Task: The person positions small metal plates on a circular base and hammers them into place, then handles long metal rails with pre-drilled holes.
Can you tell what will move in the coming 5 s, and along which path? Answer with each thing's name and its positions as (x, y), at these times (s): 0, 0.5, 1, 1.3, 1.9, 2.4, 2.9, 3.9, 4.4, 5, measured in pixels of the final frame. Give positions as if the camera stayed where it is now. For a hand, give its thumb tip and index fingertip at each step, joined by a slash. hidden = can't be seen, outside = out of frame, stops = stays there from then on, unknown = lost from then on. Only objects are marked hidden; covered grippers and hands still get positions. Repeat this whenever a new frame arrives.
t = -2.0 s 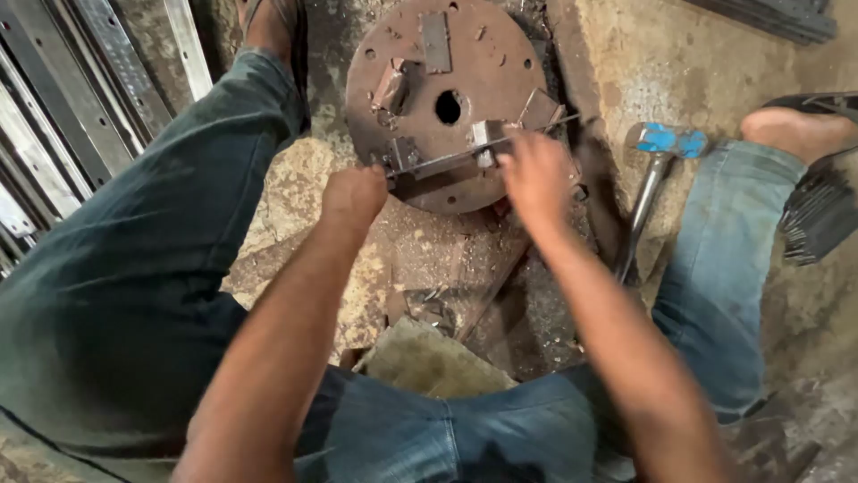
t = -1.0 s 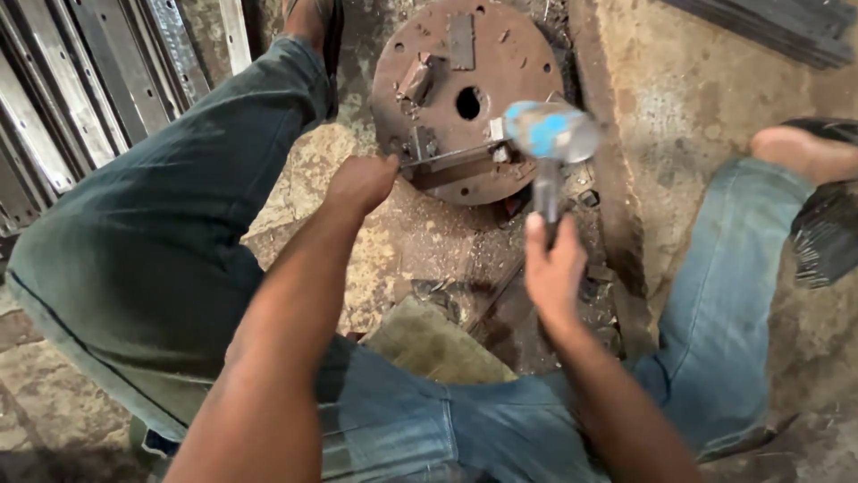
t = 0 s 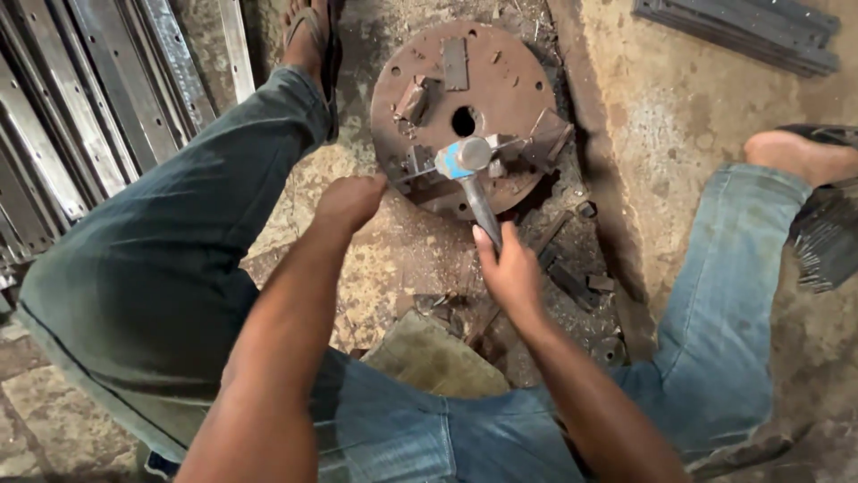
blue-headed hammer with steel handle: (476, 196) (452, 207) (455, 190) (456, 188) (472, 182) (568, 181) (690, 197) (741, 212) stops
flat steel strip with drilled holes: (434, 170) (478, 148) (470, 140) (466, 144) (432, 151) (509, 122) (573, 151) outside (754, 277) (719, 251)
long rusty straight bar: (547, 237) (547, 237) (547, 237) (547, 237) (547, 237) (547, 237) (547, 237) (522, 268) (515, 277) (525, 258)
left hand: (377, 187)/(376, 189) (383, 179)/(379, 180) (373, 175)/(370, 177) (366, 176)/(365, 177) (354, 178)/(347, 175) (461, 173)/(444, 157) (525, 233)/(523, 241) (672, 275)/(673, 286) (514, 280)/(498, 253) (521, 265)/(513, 247)
right hand: (476, 230)/(497, 233) (454, 240)/(471, 239) (459, 223)/(479, 228) (459, 218)/(479, 224) (471, 211)/(490, 213) (550, 207)/(551, 226) (664, 222)/(688, 220) (856, 259)/(846, 256) (772, 290)/(759, 264) (727, 255)/(729, 229)

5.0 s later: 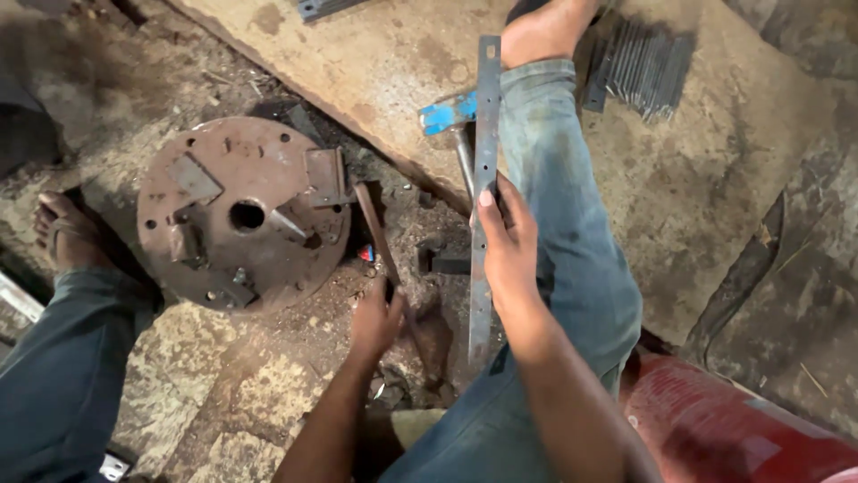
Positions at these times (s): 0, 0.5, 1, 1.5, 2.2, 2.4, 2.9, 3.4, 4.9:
flat steel strip with drilled holes: (484, 195) (439, 223) (427, 228) (430, 221) (428, 224) (428, 223) (430, 222) (431, 213) (421, 219)
long rusty straight bar: (395, 284) (402, 218) (404, 220) (404, 219) (403, 224) (404, 222) (408, 224) (406, 219) (383, 224)
left hand: (402, 291)/(392, 280) (397, 203)/(399, 180) (400, 205)/(403, 184) (402, 214)/(405, 191) (403, 217)/(405, 193) (405, 217)/(406, 194) (410, 220)/(407, 199) (411, 221)/(409, 198) (389, 217)/(391, 194)
right hand: (483, 196)/(485, 173) (437, 216)/(438, 193) (425, 219)/(423, 198) (427, 215)/(424, 195) (426, 220)/(420, 201) (427, 217)/(421, 198) (430, 217)/(424, 198) (430, 211)/(427, 192) (424, 227)/(421, 206)

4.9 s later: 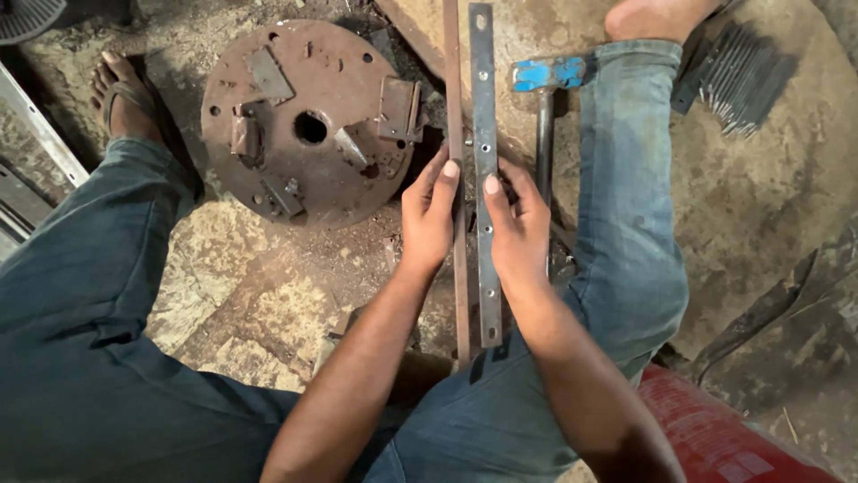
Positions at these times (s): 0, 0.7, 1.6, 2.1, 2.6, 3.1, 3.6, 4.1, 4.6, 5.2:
blue-headed hammer with steel handle: (546, 129) (546, 129) (546, 129) (546, 129) (546, 129) (546, 129) (546, 129) (576, 154) (534, 181) (369, 255)
flat steel strip with drilled holes: (487, 174) (480, 170) (477, 172) (485, 173) (504, 170) (455, 201) (390, 175) (399, 174) (377, 199) (400, 186)
long rusty straight bar: (456, 172) (454, 168) (461, 171) (446, 230) (446, 229) (432, 285) stops
left hand: (452, 168)/(453, 146) (455, 168)/(454, 142) (454, 168)/(453, 142) (437, 205)/(427, 183) (433, 221)/(432, 210) (364, 249)/(367, 255) (335, 251)/(316, 244) (319, 227)/(318, 229) (302, 244)/(304, 260) (315, 259)/(317, 261)
right hand: (490, 183)/(488, 161) (481, 176)/(482, 153) (479, 180)/(479, 155) (490, 177)/(491, 155) (501, 178)/(506, 158) (458, 204)/(465, 193) (380, 182)/(397, 173) (562, 180)/(603, 163) (532, 207)/(546, 212) (413, 265)/(438, 265)

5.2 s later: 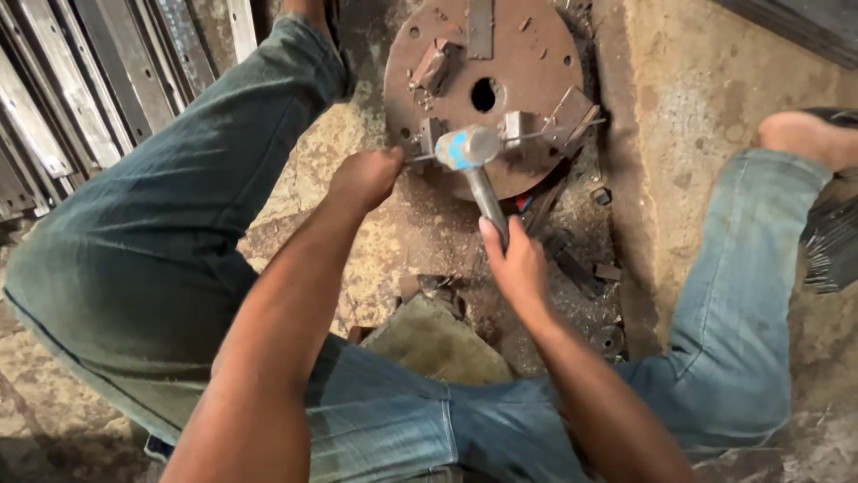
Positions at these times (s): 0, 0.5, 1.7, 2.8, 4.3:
blue-headed hammer with steel handle: (483, 190) (505, 187) (501, 179) (561, 164) (509, 155)
flat steel strip with drilled holes: (507, 140) (445, 153) (526, 132) (483, 145) (523, 117)
left hand: (390, 165)/(388, 168) (382, 170)/(381, 170) (409, 146)/(407, 151) (392, 154)/(391, 154) (393, 134)/(396, 133)
right hand: (485, 222)/(504, 235) (496, 223)/(513, 234) (489, 217)/(506, 227) (533, 214)/(542, 220) (495, 197)/(510, 210)

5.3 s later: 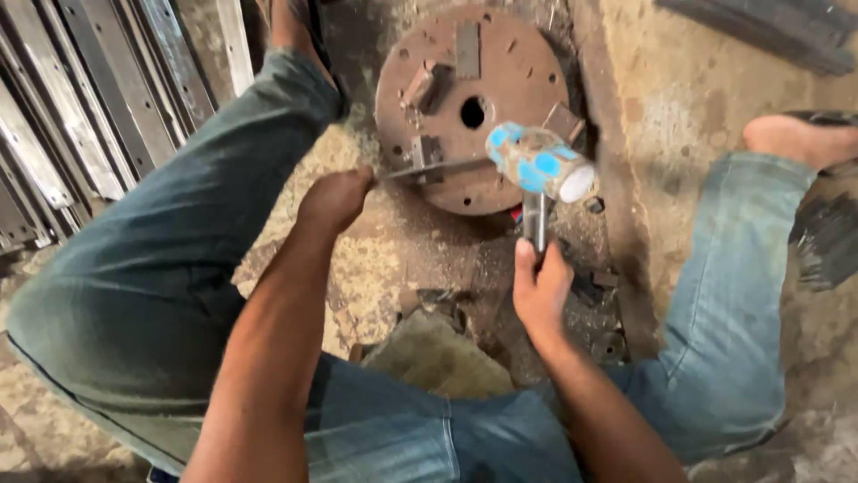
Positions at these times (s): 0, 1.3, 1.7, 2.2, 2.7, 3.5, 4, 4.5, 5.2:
blue-headed hammer with steel handle: (536, 208) (495, 194) (490, 193) (490, 190) (517, 181) (719, 137) (749, 142) stops
flat steel strip with drilled holes: (463, 162) (459, 159) (453, 160) (444, 155) (462, 153) (552, 147) (612, 216) (720, 198) (710, 190)
left hand: (368, 182)/(363, 182) (384, 164)/(390, 162) (390, 159)/(386, 175) (372, 168)/(374, 165) (369, 170)/(356, 169) (525, 211)/(524, 214) (623, 258)/(630, 279) (486, 149)/(476, 161) (513, 228)/(504, 213)
right hand: (519, 246)/(528, 244) (487, 232)/(500, 240) (483, 230)/(501, 237) (485, 222)/(504, 229) (499, 218)/(510, 228) (675, 184)/(706, 165) (581, 207)/(569, 182) (688, 220)/(685, 215) (705, 201)/(698, 185)

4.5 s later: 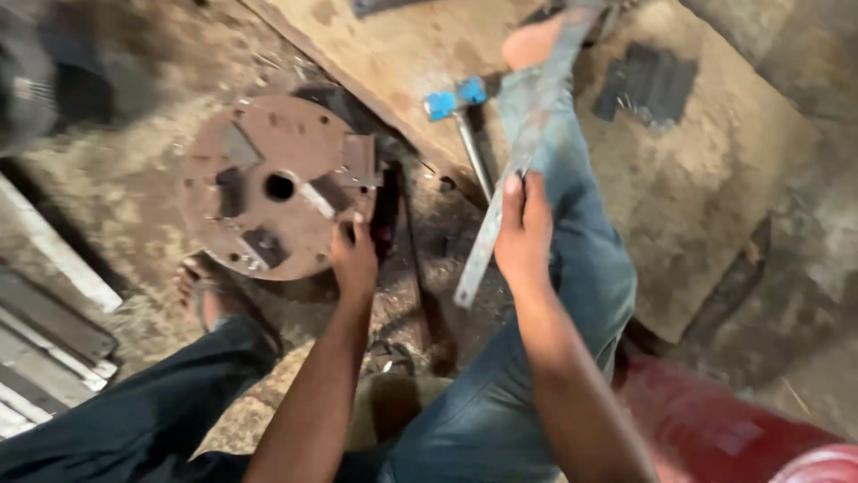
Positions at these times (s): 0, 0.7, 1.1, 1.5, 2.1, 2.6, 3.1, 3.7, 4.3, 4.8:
flat steel strip with drilled holes: (523, 154) (519, 151) (496, 166) (488, 194) (467, 183) (464, 180) (469, 170) (467, 174) (494, 179) (462, 180)
long rusty straight bar: (412, 262) (436, 230) (436, 239) (444, 194) (441, 180) (444, 176) (449, 171) (448, 171) (433, 172) (441, 171)
left hand: (363, 211)/(365, 223) (440, 253)/(428, 245) (437, 265)/(429, 233) (446, 200)/(444, 176) (444, 187)/(441, 159) (441, 191)/(444, 166) (448, 194)/(446, 168) (446, 192)/(442, 166) (432, 183)/(430, 156) (439, 185)/(438, 157)
right hand: (512, 181)/(514, 178) (518, 161)/(512, 152) (499, 182)/(495, 174) (491, 188)/(492, 176) (471, 183)/(470, 170) (467, 181)/(464, 169) (474, 172)/(471, 160) (470, 176)/(463, 166) (497, 178)/(493, 172) (462, 184)/(465, 162)

